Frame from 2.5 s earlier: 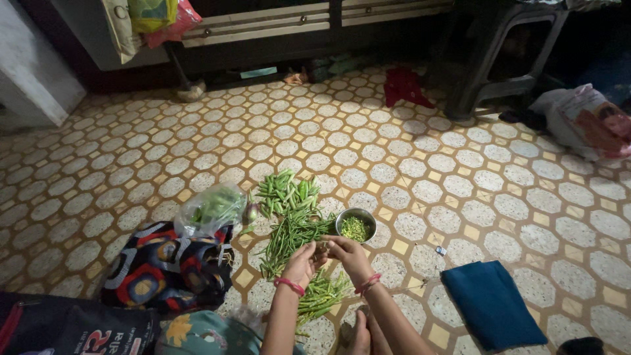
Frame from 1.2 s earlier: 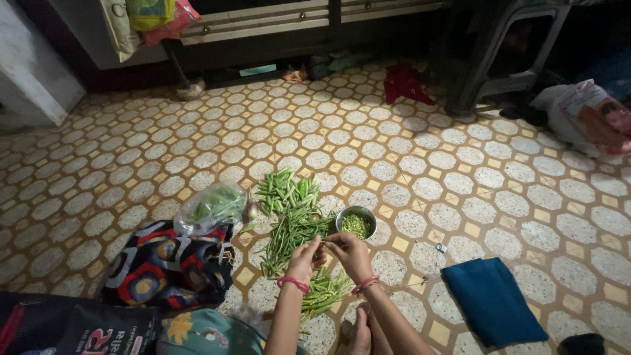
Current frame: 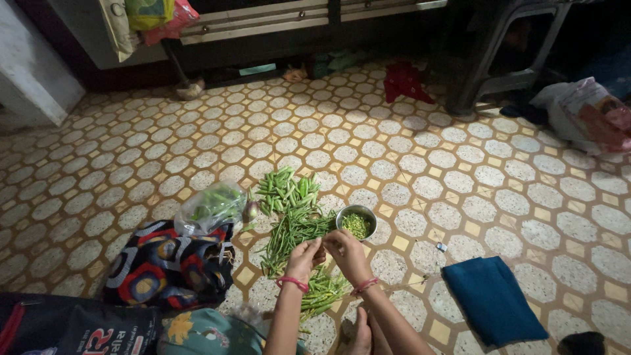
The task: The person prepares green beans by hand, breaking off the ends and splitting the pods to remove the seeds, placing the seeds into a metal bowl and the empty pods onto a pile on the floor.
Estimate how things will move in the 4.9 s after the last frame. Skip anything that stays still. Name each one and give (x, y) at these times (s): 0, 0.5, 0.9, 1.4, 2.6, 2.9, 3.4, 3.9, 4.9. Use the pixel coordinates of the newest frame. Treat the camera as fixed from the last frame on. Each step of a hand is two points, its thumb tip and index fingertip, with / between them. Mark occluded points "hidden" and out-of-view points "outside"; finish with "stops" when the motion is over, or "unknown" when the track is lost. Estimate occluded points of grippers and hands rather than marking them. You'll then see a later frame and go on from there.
left hand: (317, 239)/(319, 243) (314, 241)/(317, 240) (315, 236)/(318, 241) (320, 240)/(324, 242) (272, 233)/(312, 218) (276, 234)/(316, 219) (331, 271)/(351, 270) (310, 262)/(308, 263) (304, 241)/(304, 240)
right hand: (326, 245)/(325, 239) (330, 239)/(326, 234) (325, 242)/(323, 236) (330, 239)/(328, 237) (349, 210)/(338, 209) (352, 238)/(341, 238) (337, 276)/(332, 277) (372, 216)/(361, 221) (343, 258)/(331, 259)

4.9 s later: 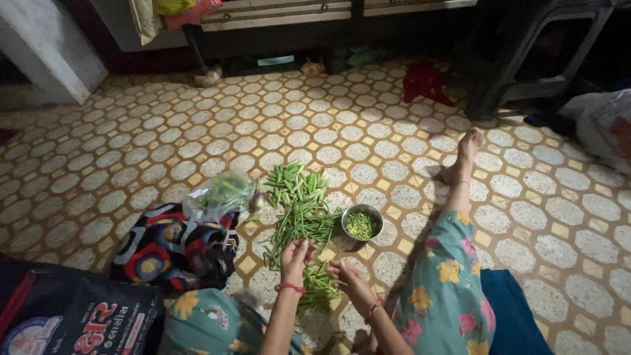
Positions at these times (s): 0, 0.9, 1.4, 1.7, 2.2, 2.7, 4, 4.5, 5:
green bean pod: (310, 250) (307, 254) (319, 256) (324, 254) (325, 258) (325, 259) (321, 253) (323, 252) (326, 248)
left hand: (305, 242)/(306, 241) (293, 252)/(288, 236) (295, 252)/(310, 245) (320, 256)/(317, 251) (322, 262)/(318, 259) (321, 256)/(321, 253) (314, 253)/(319, 255) (320, 252)/(324, 257) (320, 253)/(325, 254)
right hand: (343, 263)/(331, 263) (313, 252)/(312, 249) (331, 257)/(327, 253) (330, 258)/(328, 252) (328, 260)/(329, 254) (331, 258)/(329, 256) (327, 257)/(325, 253) (328, 259)/(329, 253) (334, 256)/(329, 252)

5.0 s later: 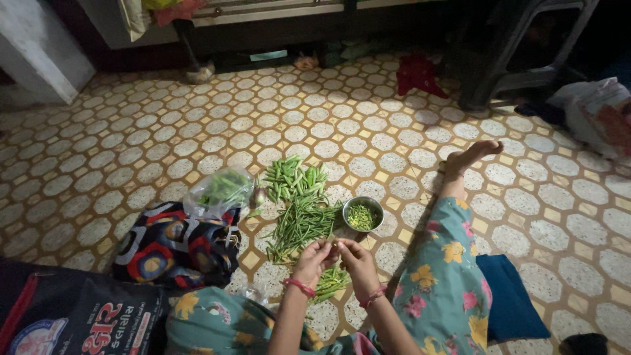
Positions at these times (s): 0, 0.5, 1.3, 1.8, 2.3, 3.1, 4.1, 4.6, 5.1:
green bean pod: (332, 239) (330, 240) (328, 242) (328, 244) (328, 244) (328, 244) (331, 241) (335, 251) (329, 241)
left hand: (326, 244)/(331, 244) (327, 243)/(330, 249) (326, 245)/(329, 249) (324, 248)/(327, 249) (324, 248)/(327, 251) (324, 249)/(328, 252) (326, 246)/(330, 248) (334, 252)/(335, 256) (314, 240)/(317, 243)

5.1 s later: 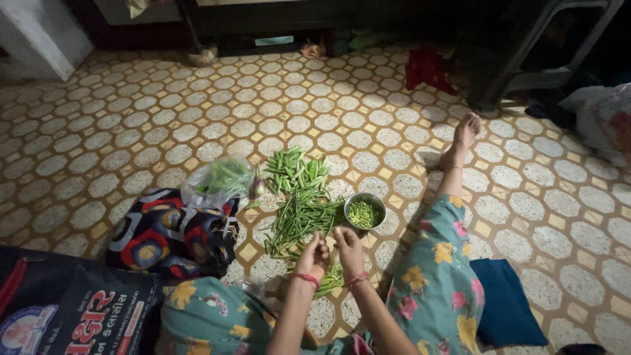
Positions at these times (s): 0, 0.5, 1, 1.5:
left hand: (314, 235)/(317, 238) (338, 242)/(330, 238) (321, 221)/(322, 221) (334, 182)/(334, 180)
right hand: (335, 232)/(332, 232) (341, 236)/(330, 237) (376, 205)/(361, 208) (367, 216)/(358, 215)

